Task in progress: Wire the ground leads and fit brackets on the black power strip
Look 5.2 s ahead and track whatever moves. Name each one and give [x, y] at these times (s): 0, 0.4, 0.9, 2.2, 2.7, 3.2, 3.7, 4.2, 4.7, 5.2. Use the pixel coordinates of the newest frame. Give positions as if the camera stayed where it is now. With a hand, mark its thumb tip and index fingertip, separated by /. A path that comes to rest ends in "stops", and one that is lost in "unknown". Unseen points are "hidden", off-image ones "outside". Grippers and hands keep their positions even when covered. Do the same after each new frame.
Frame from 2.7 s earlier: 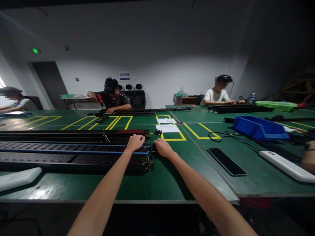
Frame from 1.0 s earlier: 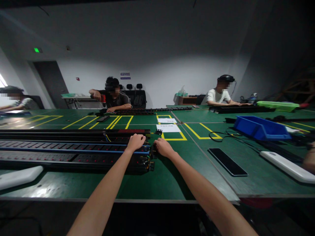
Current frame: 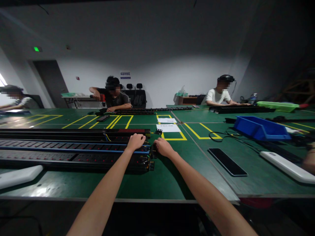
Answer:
right hand: [158, 145]/[155, 145] [157, 144]/[155, 145] [158, 145]/[155, 145] [157, 144]/[155, 145] [157, 145]/[155, 144] [159, 136]/[159, 136] [163, 137]/[164, 136] stops

